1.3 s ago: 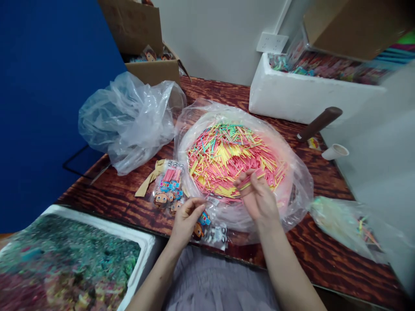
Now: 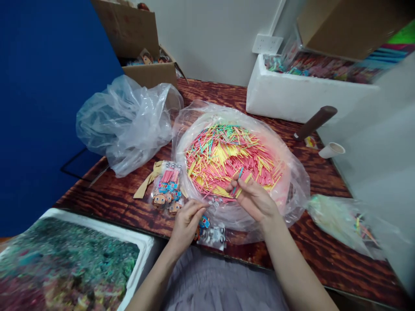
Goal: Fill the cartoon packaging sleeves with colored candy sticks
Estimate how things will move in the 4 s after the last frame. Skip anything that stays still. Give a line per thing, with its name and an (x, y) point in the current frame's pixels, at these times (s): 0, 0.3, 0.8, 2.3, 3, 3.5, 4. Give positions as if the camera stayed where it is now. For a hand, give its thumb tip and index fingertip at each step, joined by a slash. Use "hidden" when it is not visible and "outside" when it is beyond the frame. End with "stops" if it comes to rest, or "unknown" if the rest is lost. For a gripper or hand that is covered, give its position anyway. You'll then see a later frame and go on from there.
cartoon packaging sleeve: (204, 220) (205, 221) (204, 220) (167, 185) stops
bunch of mixed-color candy sticks: (241, 182) (227, 188) (214, 202) (170, 177) stops
right hand: (240, 181)/(237, 178) (226, 182)/(221, 184) (213, 200)/(210, 190) (236, 186)/(232, 187) (223, 157)/(220, 153) (223, 173)/(223, 177) (230, 209)/(225, 205)

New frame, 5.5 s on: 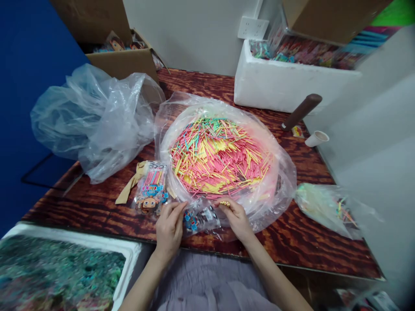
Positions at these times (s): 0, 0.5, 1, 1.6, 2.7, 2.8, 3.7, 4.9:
cartoon packaging sleeve: (197, 219) (197, 216) (192, 214) (191, 215) (197, 220) (197, 220) (186, 224) (151, 188)
bunch of yellow candy sticks: (224, 203) (227, 202) (233, 195) (233, 183) (218, 182) (216, 184) (190, 209) (155, 179)
left hand: (182, 211)/(188, 203) (186, 206)/(191, 200) (179, 205)/(183, 200) (182, 206)/(187, 201) (195, 207)/(201, 206) (194, 206)/(200, 206) (186, 206)/(192, 204) (188, 215)/(187, 206)
right hand: (220, 205)/(216, 206) (222, 204)/(217, 205) (230, 195)/(227, 195) (232, 186)/(230, 189) (218, 174)/(212, 180) (214, 179)/(208, 185) (193, 201)/(188, 203) (214, 192)/(211, 191)

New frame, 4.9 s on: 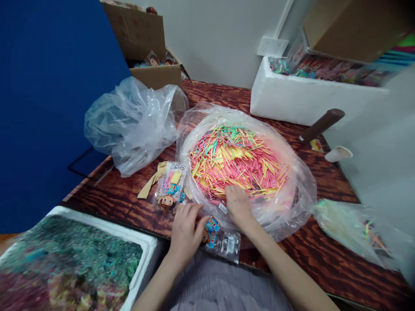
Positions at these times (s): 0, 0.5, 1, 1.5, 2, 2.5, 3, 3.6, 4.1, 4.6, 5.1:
cartoon packaging sleeve: (216, 240) (216, 240) (200, 203) (223, 193) (206, 187) (187, 187) (191, 194) (201, 201) (205, 210) (205, 212) (202, 206)
bunch of yellow candy sticks: hidden (233, 191) (236, 196) (229, 214) (229, 197) (216, 191) (239, 191) (241, 209) stops
left hand: (206, 215)/(205, 207) (208, 216)/(207, 223) (198, 202)/(198, 208) (220, 191)/(222, 194) (204, 190)/(203, 191) (189, 191)/(187, 190) (189, 194)/(188, 194) (199, 195)/(197, 198) (206, 201)/(205, 202) (206, 200)/(203, 201) (203, 199)/(202, 198)
right hand: (229, 196)/(226, 196) (228, 197)/(234, 202) (233, 197)/(236, 199) (223, 205)/(221, 205) (224, 202)/(225, 204) (219, 197)/(218, 198) (231, 191)/(233, 193) (237, 210)/(233, 211) stops

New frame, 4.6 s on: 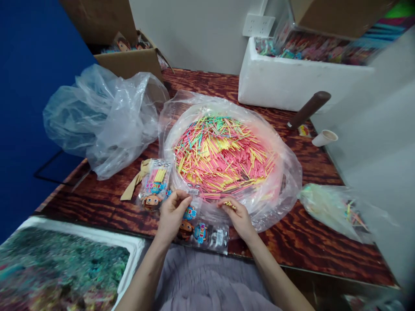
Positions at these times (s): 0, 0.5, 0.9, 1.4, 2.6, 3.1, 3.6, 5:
cartoon packaging sleeve: (190, 210) (186, 204) (188, 206) (193, 212) (202, 223) (198, 221) (188, 227) (161, 188)
bunch of yellow candy sticks: (230, 204) (230, 204) (229, 204) (229, 203) (221, 195) (203, 211) (182, 217) (163, 178)
left hand: (190, 197)/(188, 198) (187, 196)/(186, 195) (187, 198)/(187, 194) (192, 199)/(194, 199) (203, 208)/(206, 208) (198, 208)/(199, 205) (183, 220)/(186, 218) (162, 177)/(153, 167)
right hand: (223, 205)/(219, 206) (223, 205)/(219, 206) (222, 205)/(219, 206) (222, 205)/(219, 206) (216, 190)/(209, 193) (207, 202)/(200, 202) (188, 229)/(178, 216) (214, 195)/(212, 193)

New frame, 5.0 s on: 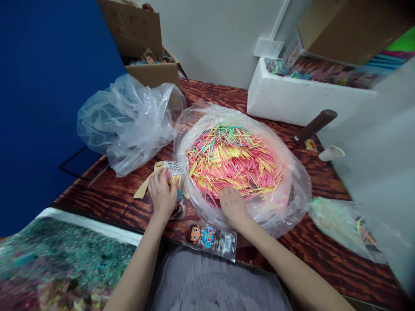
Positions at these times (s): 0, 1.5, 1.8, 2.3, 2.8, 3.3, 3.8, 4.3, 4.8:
cartoon packaging sleeve: (210, 238) (210, 238) (210, 238) (210, 238) (215, 240) (211, 233) (203, 214) (200, 209) (197, 207)
bunch of pink candy sticks: hidden (231, 193) (229, 201) (236, 208) stops
left hand: (177, 179)/(169, 168) (185, 189)/(182, 177) (220, 192)/(220, 174) (220, 230)/(221, 234) (217, 230)/(215, 231) (210, 217)/(211, 222) (205, 202)/(201, 206) (202, 197)/(200, 201) (199, 194)/(199, 194)
right hand: (224, 200)/(222, 199) (223, 190)/(227, 193) (222, 199)/(223, 201) (233, 209)/(229, 211) stops

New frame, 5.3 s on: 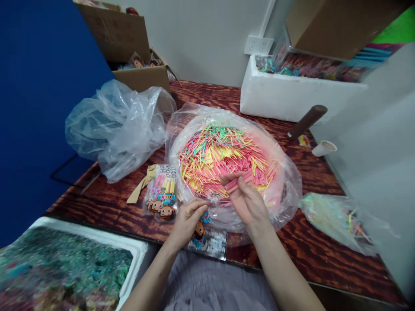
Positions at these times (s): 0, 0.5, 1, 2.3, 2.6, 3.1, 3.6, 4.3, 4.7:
cartoon packaging sleeve: (204, 217) (204, 218) (202, 215) (189, 220) (191, 220) (195, 216) (196, 215) (171, 189) (169, 191)
bunch of pink candy sticks: (236, 183) (228, 182) (213, 193) (190, 208) (194, 207) (198, 207) (196, 208) (169, 181) (165, 182)
left hand: (206, 205)/(212, 206) (206, 209)/(212, 209) (202, 207)/(207, 205) (197, 210)/(199, 213) (202, 210)/(202, 214) (203, 209)/(202, 215) (203, 210)/(201, 217) (173, 178)/(165, 166) (167, 182)/(161, 169)
right hand: (239, 177)/(234, 178) (229, 176)/(224, 179) (216, 194)/(219, 175) (227, 196)/(221, 196) (229, 183)/(225, 181) (228, 180)/(226, 176) (203, 202)/(198, 205) (211, 156)/(213, 154) (215, 156)/(214, 153)

